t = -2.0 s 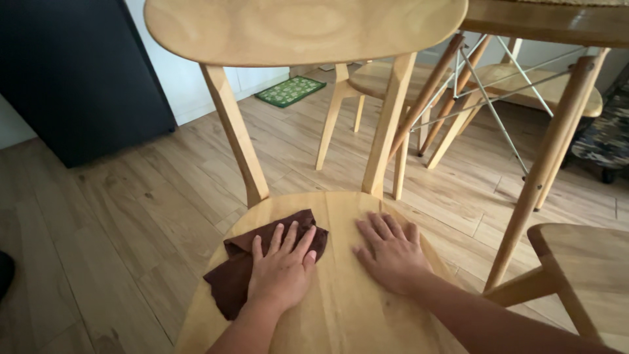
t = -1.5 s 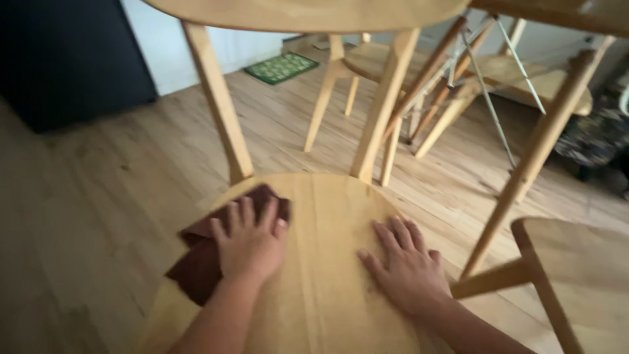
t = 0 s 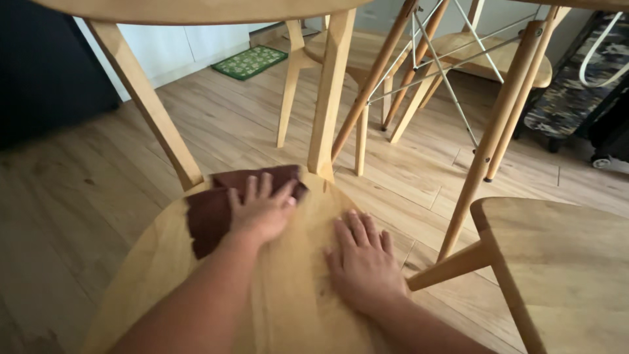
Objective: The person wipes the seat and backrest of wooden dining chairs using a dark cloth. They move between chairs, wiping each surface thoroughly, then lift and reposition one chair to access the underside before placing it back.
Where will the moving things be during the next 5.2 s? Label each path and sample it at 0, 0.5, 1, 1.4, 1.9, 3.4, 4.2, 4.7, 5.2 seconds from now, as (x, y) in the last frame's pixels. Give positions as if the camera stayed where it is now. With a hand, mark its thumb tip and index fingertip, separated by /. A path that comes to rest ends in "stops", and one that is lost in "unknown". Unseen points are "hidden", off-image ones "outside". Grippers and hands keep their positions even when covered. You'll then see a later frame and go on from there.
dark brown cloth: (241, 202) (232, 192) (191, 223) (193, 267) (232, 308) (207, 194) (285, 197) (269, 195) (186, 248)
left hand: (294, 204)/(292, 182) (289, 199)/(284, 175) (259, 231)/(256, 200) (246, 300)/(254, 258) outside/(304, 303) (255, 207)/(244, 180) (322, 218)/(316, 203) (306, 223)/(305, 201) (236, 261)/(228, 229)
right hand: (329, 248)/(342, 217) (334, 251)/(342, 215) (342, 246)/(349, 217) (336, 246)/(344, 217) (334, 262)/(348, 225) (336, 265)/(350, 225) stops

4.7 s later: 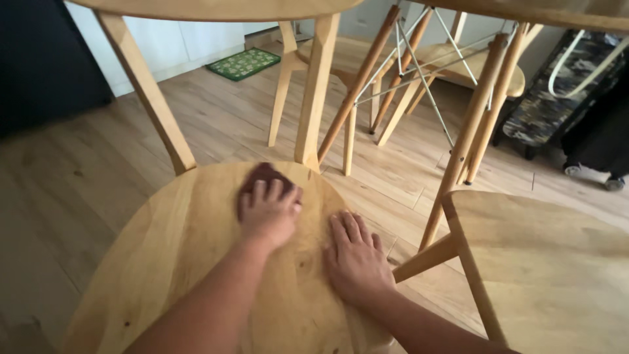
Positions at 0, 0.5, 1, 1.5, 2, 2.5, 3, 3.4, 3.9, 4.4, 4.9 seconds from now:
dark brown cloth: (265, 188) (188, 230) (90, 286) (159, 279) (233, 279) (247, 273) (250, 234) (135, 251) (180, 223) (314, 204) (334, 266)
left hand: (298, 214)/(298, 195) (233, 244)/(227, 215) (141, 286)/(130, 260) (195, 315)/(196, 275) (268, 314)/(267, 284) (287, 302)/(283, 270) (294, 258)/(288, 233) (202, 264)/(189, 240) (215, 234)/(201, 211) (333, 233)/(336, 215) (366, 321)/(365, 279)
right hand: (328, 245)/(338, 216) (328, 250)/(337, 220) (324, 256)/(332, 225) (320, 265)/(328, 231) (321, 268)/(328, 234) (322, 268)/(330, 233) (321, 272)/(329, 236) (321, 271)/(331, 235) (320, 276)/(329, 237) (327, 276)/(336, 244) (360, 261)/(366, 234)

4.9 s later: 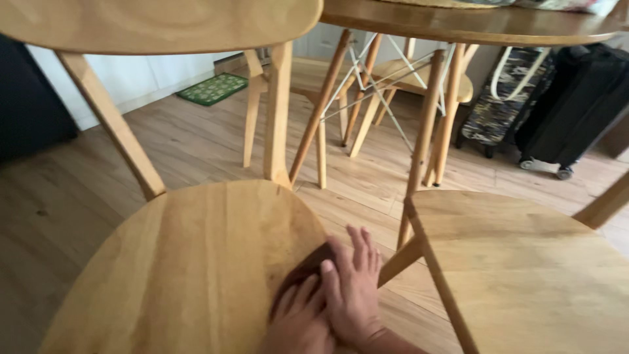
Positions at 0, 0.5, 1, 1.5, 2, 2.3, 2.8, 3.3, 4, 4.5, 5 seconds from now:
dark brown cloth: (305, 272) (268, 281) (222, 282) (224, 256) (154, 255) (147, 280) (230, 241) (242, 207) (149, 215) (90, 106) (74, 92)
left hand: (340, 322)/(336, 282) (286, 317)/(287, 283) (250, 323)/(248, 294) (253, 290)/(251, 262) (197, 282)/(192, 257) (170, 306)/(175, 280) (237, 277)/(244, 254) (268, 234)/(264, 211) (167, 216)/(167, 202) (127, 143)/(133, 117) (119, 109)/(116, 81)
right hand: (328, 264)/(332, 237) (303, 284)/(303, 255) (285, 295)/(289, 256) (285, 288)/(294, 251) (285, 292)/(291, 250) (286, 290)/(291, 247) (290, 289)/(295, 248) (291, 279)/(298, 241) (230, 224)/(243, 200) (230, 228)/(244, 201) (235, 232)/(249, 205)

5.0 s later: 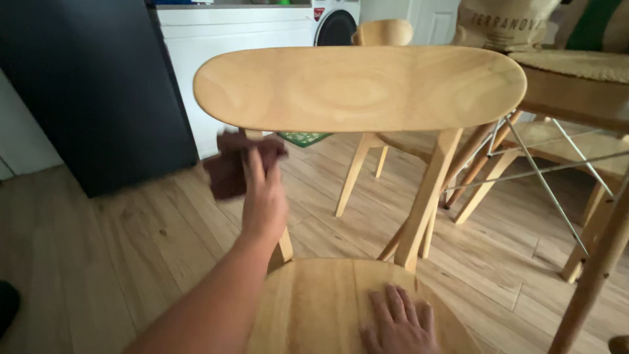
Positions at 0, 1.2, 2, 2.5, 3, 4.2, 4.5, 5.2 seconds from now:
dark brown cloth: (241, 162) (258, 80) (342, 44) (312, 68) (299, 78) (310, 78) (301, 73) (225, 85)
left hand: (273, 179)/(277, 152) (281, 115)/(285, 77) (236, 72)/(213, 39) (236, 83)/(217, 54) (231, 86)/(218, 52) (217, 122)/(185, 50) (213, 115)/(158, 53) (189, 134)/(173, 54)
right hand: (365, 326)/(378, 291) (351, 291)/(357, 265) (333, 74)/(350, 29) (307, 112)/(307, 47) (278, 100)/(290, 43) (295, 78)/(304, 42) (287, 90)/(288, 32) (221, 87)/(212, 46)

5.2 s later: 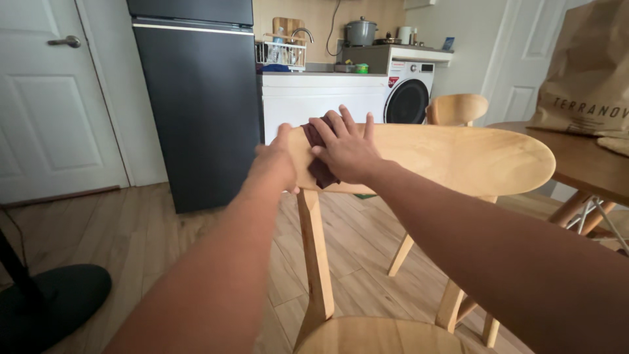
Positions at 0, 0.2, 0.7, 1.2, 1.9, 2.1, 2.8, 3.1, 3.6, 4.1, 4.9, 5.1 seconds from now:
dark brown cloth: (322, 150) (383, 150) (411, 148) (418, 149) (408, 148) (409, 141) (441, 138) (384, 135) (383, 131) (322, 139) (301, 128) (341, 138)
left hand: (290, 186)/(292, 126) (295, 190)/(289, 127) (303, 183)/(296, 129) (295, 182)/(290, 132) (374, 169)/(381, 151) (412, 174)/(412, 154) (443, 170)/(461, 139) (385, 174)/(396, 141) (393, 168)/(402, 130) (354, 131)/(355, 112) (315, 148)/(313, 119) (367, 142)/(365, 109)
right hand: (319, 152)/(318, 121) (380, 148)/(379, 120) (404, 141)/(406, 125) (406, 148)/(417, 119) (392, 166)/(408, 131) (407, 165)/(408, 124) (444, 170)/(465, 116) (437, 184)/(475, 114) (444, 176)/(473, 117) (466, 181)/(496, 116) (467, 187)/(498, 122) (471, 187)/(502, 122)

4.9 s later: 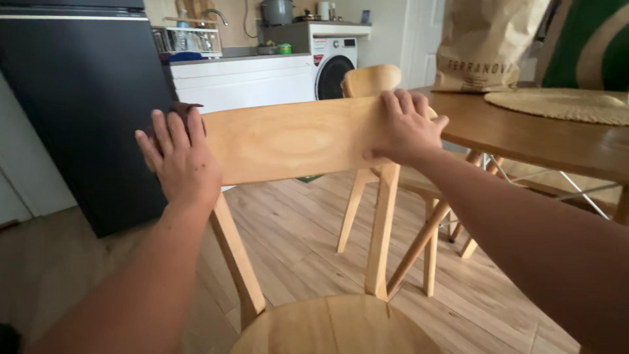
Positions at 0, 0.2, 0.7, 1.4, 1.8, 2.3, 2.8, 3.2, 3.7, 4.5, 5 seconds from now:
dark brown cloth: (180, 125) (232, 128) (226, 126) (212, 222) (221, 198) (245, 254) (259, 274) (247, 223) (257, 228) (248, 217) (278, 305)
left hand: (202, 145)/(193, 112) (263, 129)/(253, 93) (244, 149)/(248, 111) (238, 205)/(205, 203) (228, 192)/(200, 190) (248, 237)/(213, 233) (255, 259)/(224, 243) (243, 212)/(214, 202) (243, 216)/(205, 204) (245, 208)/(225, 213) (291, 286)/(274, 281)
right hand: (366, 160)/(384, 91) (370, 159)/(387, 91) (369, 159)/(388, 90) (369, 163)/(390, 92) (367, 161)/(390, 91) (371, 162)/(392, 92) (333, 304)/(332, 242) outside/(323, 317) outside/(324, 315) outside/(323, 316) outside/(325, 313)

